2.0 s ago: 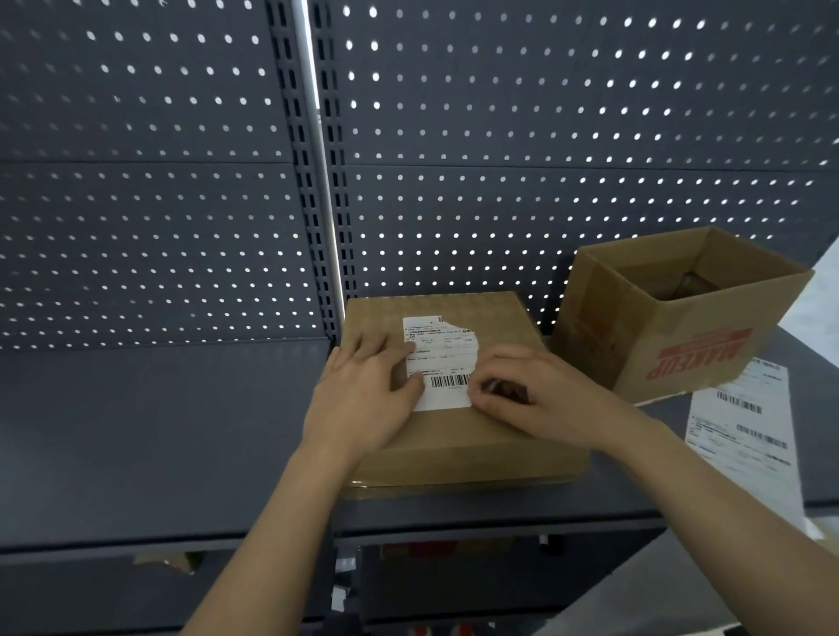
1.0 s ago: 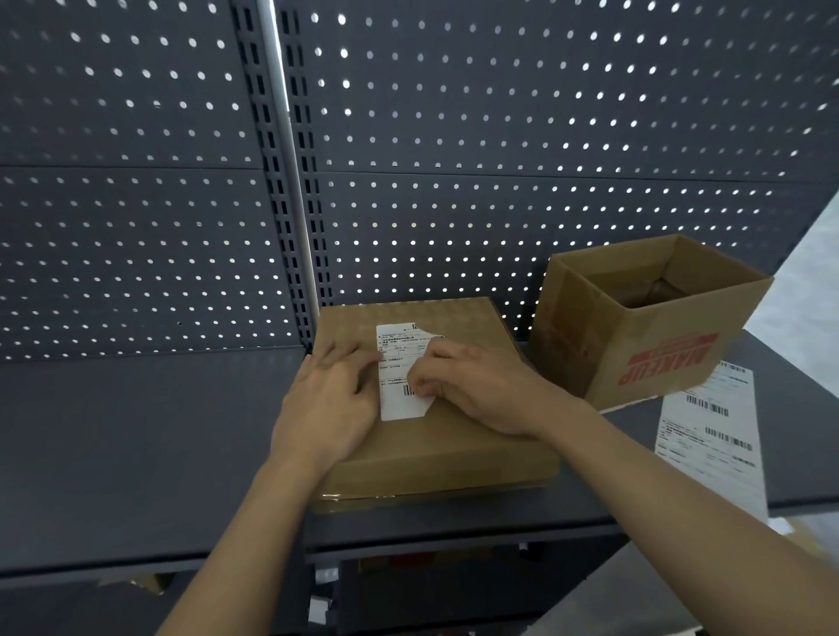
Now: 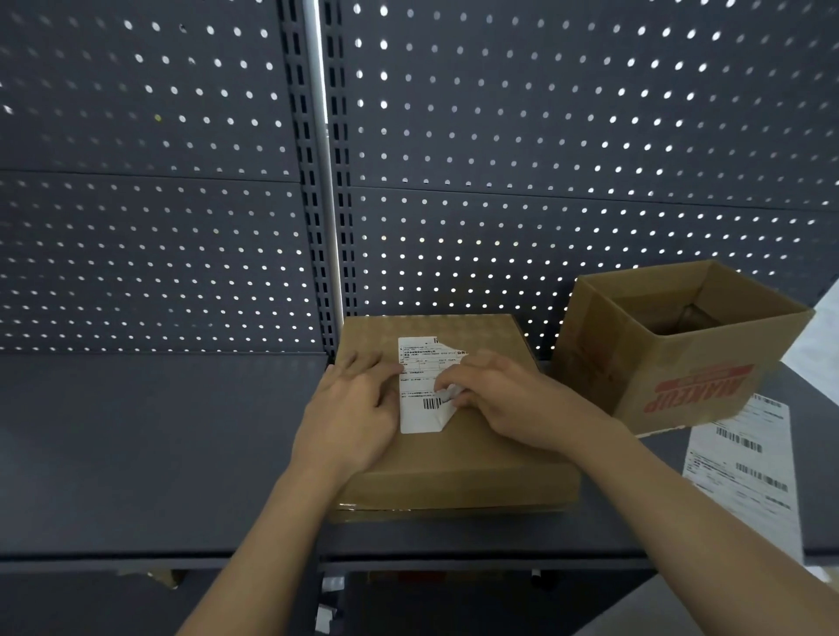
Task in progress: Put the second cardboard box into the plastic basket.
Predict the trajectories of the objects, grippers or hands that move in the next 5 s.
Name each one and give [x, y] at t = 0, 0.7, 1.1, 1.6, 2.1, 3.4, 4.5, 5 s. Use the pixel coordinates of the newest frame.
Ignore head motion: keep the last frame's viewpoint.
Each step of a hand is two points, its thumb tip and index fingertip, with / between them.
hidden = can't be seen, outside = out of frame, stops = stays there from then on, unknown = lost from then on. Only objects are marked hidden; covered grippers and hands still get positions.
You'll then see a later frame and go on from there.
torn old shipping label: [426, 383] [412, 383] [411, 365] [419, 363] [419, 362] [443, 339] [492, 304] [468, 318]
left hand: [388, 377]/[405, 353] [375, 385]/[410, 362] [365, 390]/[398, 363] [366, 389]/[398, 378] [356, 391]/[388, 354] [379, 381]/[391, 363] stops
right hand: [457, 392]/[433, 384] [436, 369]/[408, 360] [434, 336]/[420, 336] [433, 316]/[425, 340] [422, 344]/[431, 362] [470, 305]/[458, 319] [504, 290]/[499, 296] [429, 322]/[462, 334]

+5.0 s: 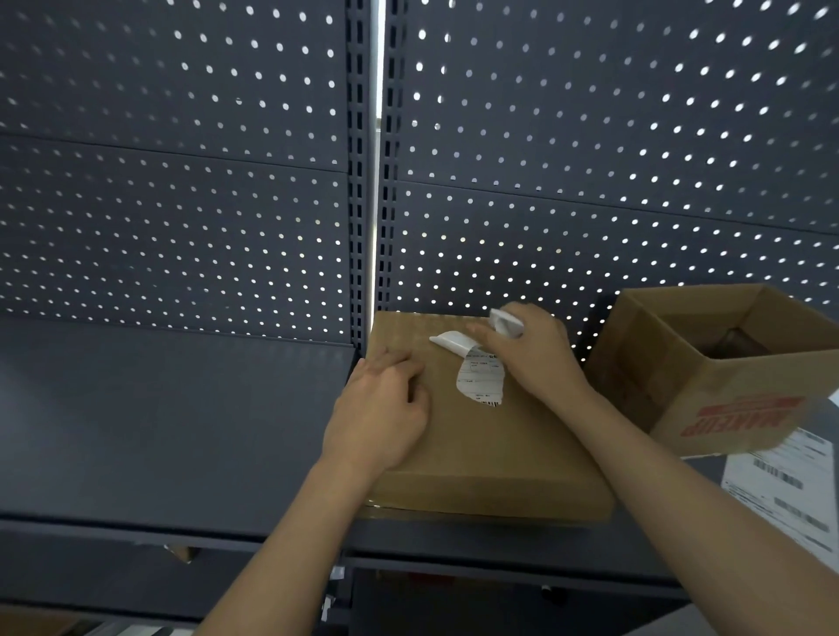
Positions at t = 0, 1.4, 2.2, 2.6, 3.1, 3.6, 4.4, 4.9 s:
torn old shipping label: [506, 323] [506, 303] [524, 313] [535, 309] [533, 307] [487, 340] [498, 319] [483, 376]
right hand: [467, 324]/[498, 338] [514, 305]/[502, 279] [501, 306]/[513, 329] [524, 314]/[505, 306] [521, 314]/[507, 308] [474, 345]/[488, 351] [463, 322]/[501, 340] [502, 305]/[515, 343]

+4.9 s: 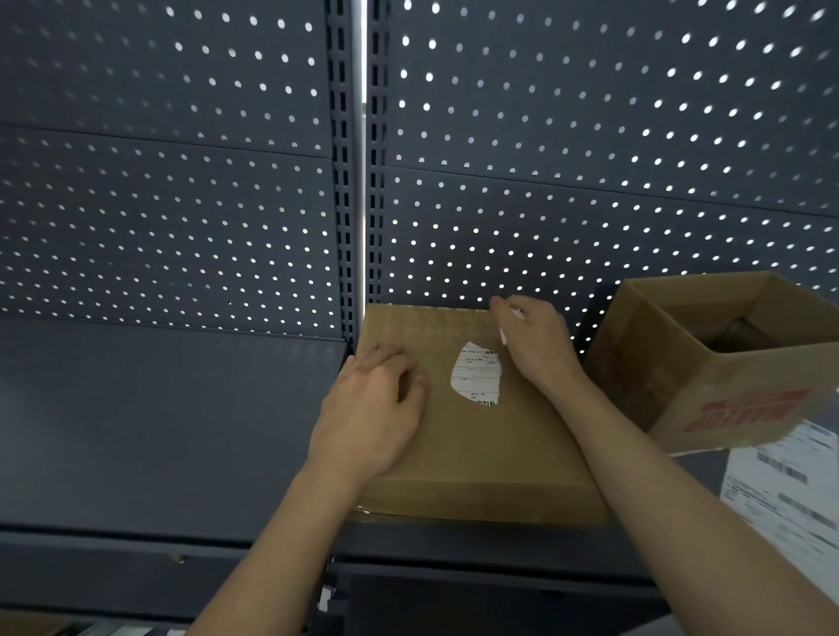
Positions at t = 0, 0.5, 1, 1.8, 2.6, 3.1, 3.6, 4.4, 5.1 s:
right hand: [497, 298]/[511, 337] [482, 323]/[467, 320] [475, 333]/[467, 342] [482, 338]/[475, 351] [478, 332]/[476, 347] [471, 338]/[469, 341] [472, 332]/[472, 343] [482, 337]/[476, 346] [478, 341]/[477, 348]

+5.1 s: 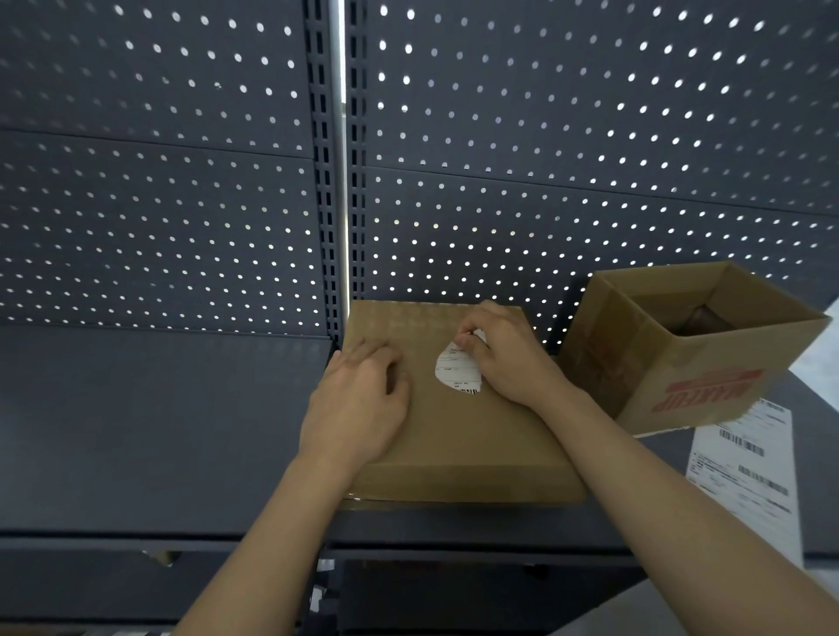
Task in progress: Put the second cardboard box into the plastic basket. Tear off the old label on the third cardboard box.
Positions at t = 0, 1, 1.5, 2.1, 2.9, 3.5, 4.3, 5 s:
torn old shipping label: [459, 363] [485, 357] [520, 339] [589, 356] [731, 307] [694, 313] hidden hidden
new white shipping label: [745, 480] [745, 480] [745, 480] [745, 480] [745, 480] [745, 480] [753, 497] outside
long label backing strip: [763, 521] [763, 521] [763, 521] [763, 521] [751, 601] [739, 574] [727, 570] [809, 592]
left hand: [401, 367]/[401, 353] [404, 367]/[404, 352] [406, 368]/[404, 353] [430, 361]/[442, 343] [756, 570]/[706, 499] [731, 525]/[716, 483] [694, 529]/[700, 523] [822, 534]/[809, 475]
right hand: [459, 334]/[459, 340] [451, 345]/[502, 331] [502, 320]/[495, 289] [588, 342]/[601, 311] [750, 302]/[773, 265] [724, 305]/[717, 322] outside/[824, 323] outside

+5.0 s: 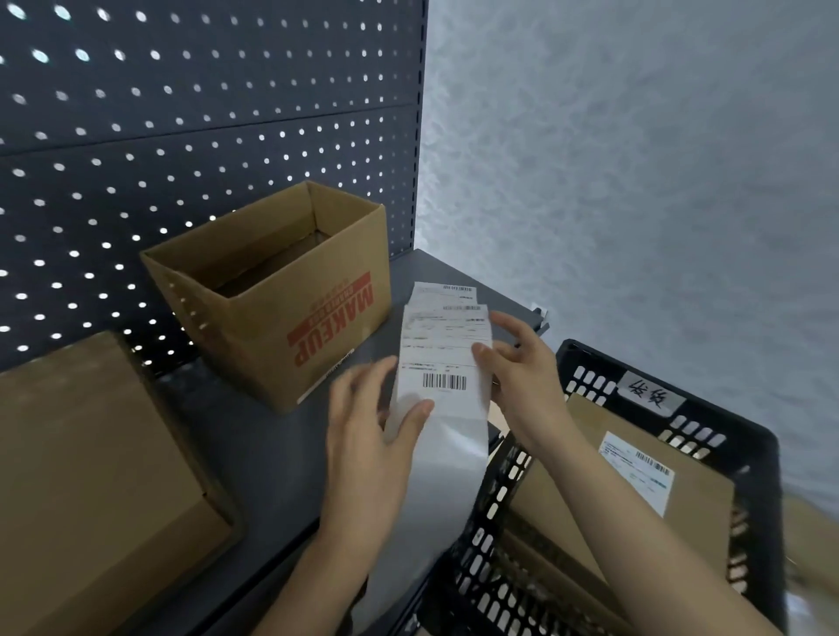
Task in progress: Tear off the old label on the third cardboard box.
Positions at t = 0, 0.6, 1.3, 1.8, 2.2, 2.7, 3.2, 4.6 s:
new white shipping label: [443, 359] [459, 343] [441, 351] [442, 356] [453, 363] [465, 361] [489, 344] [394, 319]
long label backing strip: [443, 446] [445, 438] [438, 444] [444, 442] [445, 446] [432, 447] [414, 441] [396, 429]
left hand: [425, 402]/[403, 359] [424, 399]/[421, 384] [437, 388]/[427, 377] [450, 401]/[445, 393] [422, 409]/[441, 391] [386, 410]/[416, 378] [367, 413]/[376, 425] [368, 320]/[394, 330]
right hand: [476, 346]/[488, 316] [481, 360]/[486, 334] [445, 395]/[438, 384] [458, 397]/[447, 401] [482, 355]/[473, 370] [501, 332]/[484, 340] [525, 298]/[505, 312] [398, 364]/[377, 357]

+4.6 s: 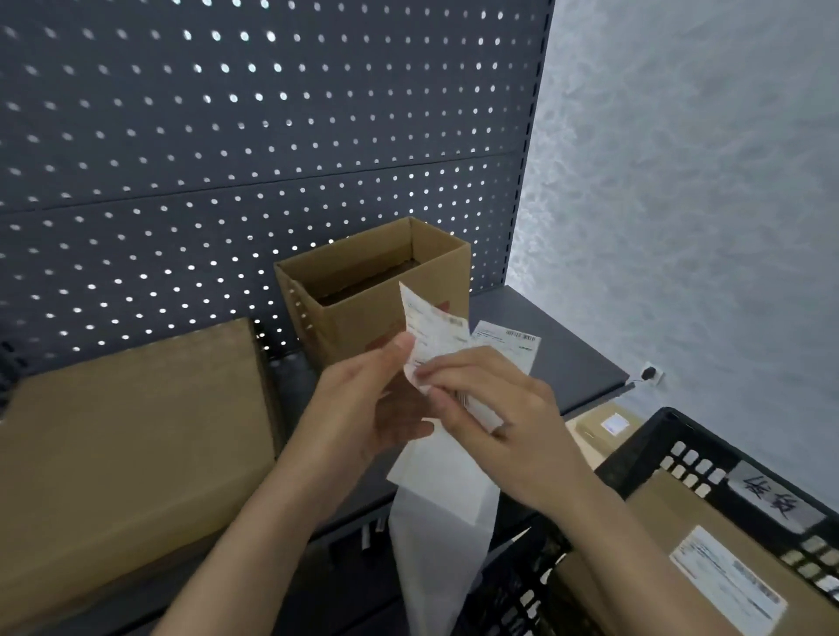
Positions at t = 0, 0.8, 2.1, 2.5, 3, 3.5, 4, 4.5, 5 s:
new white shipping label: [439, 346] [71, 377] [89, 410] [93, 420] [102, 429] [128, 421] [140, 421] [129, 423] [109, 428]
left hand: [413, 343]/[440, 356] [0, 431]/[33, 413] [69, 475]/[50, 441] [69, 475]/[33, 403] [64, 476]/[50, 402] [92, 421]/[103, 380] [109, 402]/[105, 362] [93, 404]/[89, 366] [81, 421]/[74, 378]
right hand: [434, 386]/[419, 376] [149, 381]/[143, 384] [142, 457]/[148, 402] [141, 450]/[156, 342] [144, 447]/[153, 374] [131, 412]/[136, 376] [133, 394]/[141, 357] [128, 396]/[135, 353] [98, 421]/[114, 383]

